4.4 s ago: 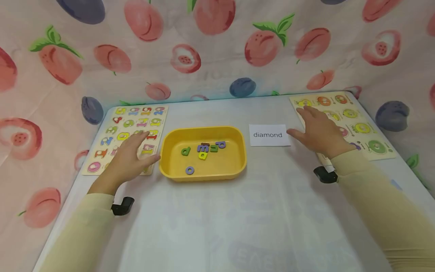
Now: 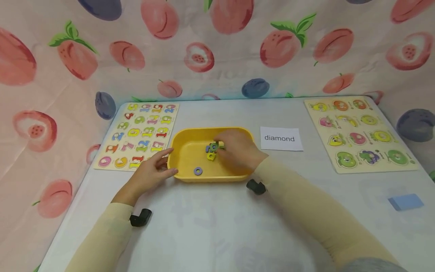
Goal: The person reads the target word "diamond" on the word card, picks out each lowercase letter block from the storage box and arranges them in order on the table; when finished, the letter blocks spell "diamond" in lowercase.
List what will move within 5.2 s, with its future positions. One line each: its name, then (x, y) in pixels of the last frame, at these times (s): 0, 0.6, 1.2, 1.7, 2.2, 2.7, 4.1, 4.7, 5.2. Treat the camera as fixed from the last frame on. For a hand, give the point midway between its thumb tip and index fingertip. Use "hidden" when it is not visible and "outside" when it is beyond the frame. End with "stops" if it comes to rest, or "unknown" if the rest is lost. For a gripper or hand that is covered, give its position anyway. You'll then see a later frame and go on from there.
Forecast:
green letter d: (213, 147) (241, 138) (267, 141) (269, 150) (266, 152) stops
right hand: (217, 146) (245, 138) (270, 140) (272, 148) (268, 151) (267, 151) (273, 137) (249, 138) (224, 144)

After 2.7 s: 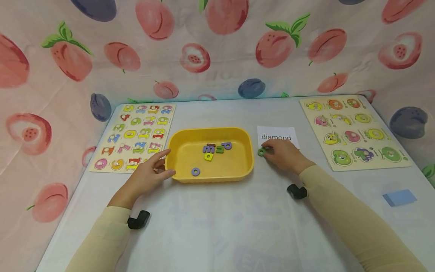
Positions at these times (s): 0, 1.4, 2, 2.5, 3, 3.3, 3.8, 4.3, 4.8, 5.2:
right hand: (264, 150) (270, 136) (246, 138) (222, 144) (210, 149) (210, 151) (210, 152) stops

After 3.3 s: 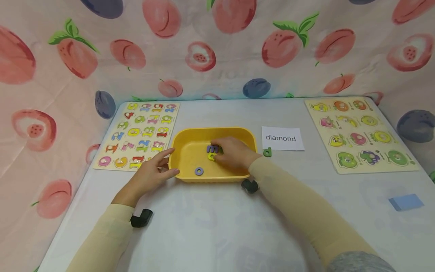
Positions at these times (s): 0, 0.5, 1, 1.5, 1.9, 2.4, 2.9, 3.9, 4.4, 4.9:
dark red letter i: (214, 144) (215, 147) (215, 149) (216, 151) (217, 152) (216, 151) (216, 147) (254, 140) (275, 141) (276, 147)
right hand: (214, 150) (214, 152) (213, 151) (215, 154) (215, 154) (215, 154) (216, 150) (253, 141) (274, 141) (275, 148)

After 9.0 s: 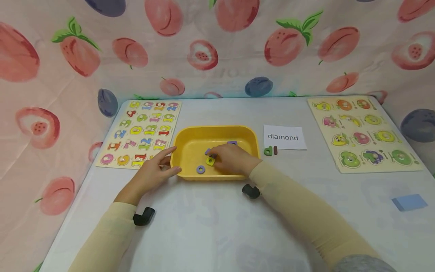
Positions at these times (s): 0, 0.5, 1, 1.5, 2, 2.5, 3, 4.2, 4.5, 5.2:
yellow letter a: (211, 161) (211, 162) (214, 162) (214, 161) (216, 158) (229, 149) (253, 140) (282, 146) (280, 148) (281, 151)
right hand: (212, 159) (211, 161) (212, 160) (214, 159) (217, 156) (230, 149) (254, 141) (283, 145) (282, 147) (282, 151)

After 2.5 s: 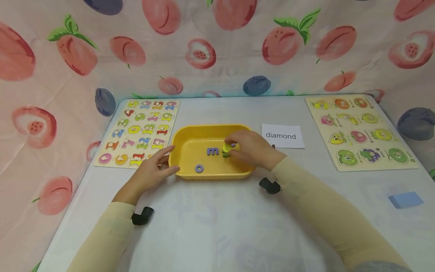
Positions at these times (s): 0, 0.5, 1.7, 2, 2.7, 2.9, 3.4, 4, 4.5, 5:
yellow letter a: (227, 148) (251, 139) (280, 145) stops
right hand: (229, 148) (252, 140) (281, 143) (280, 146) (280, 150) (280, 151) (281, 148) (280, 148) (282, 141) (267, 135)

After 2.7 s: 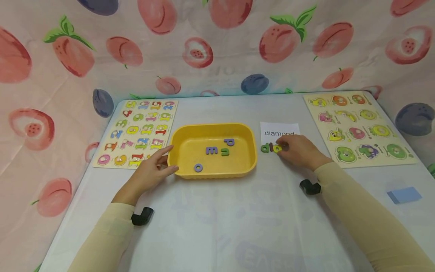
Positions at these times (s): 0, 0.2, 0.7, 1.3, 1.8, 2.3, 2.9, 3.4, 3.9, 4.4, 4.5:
right hand: (278, 148) (278, 149) (279, 146) (279, 146) (281, 139) (265, 133) (228, 147) (217, 152) stops

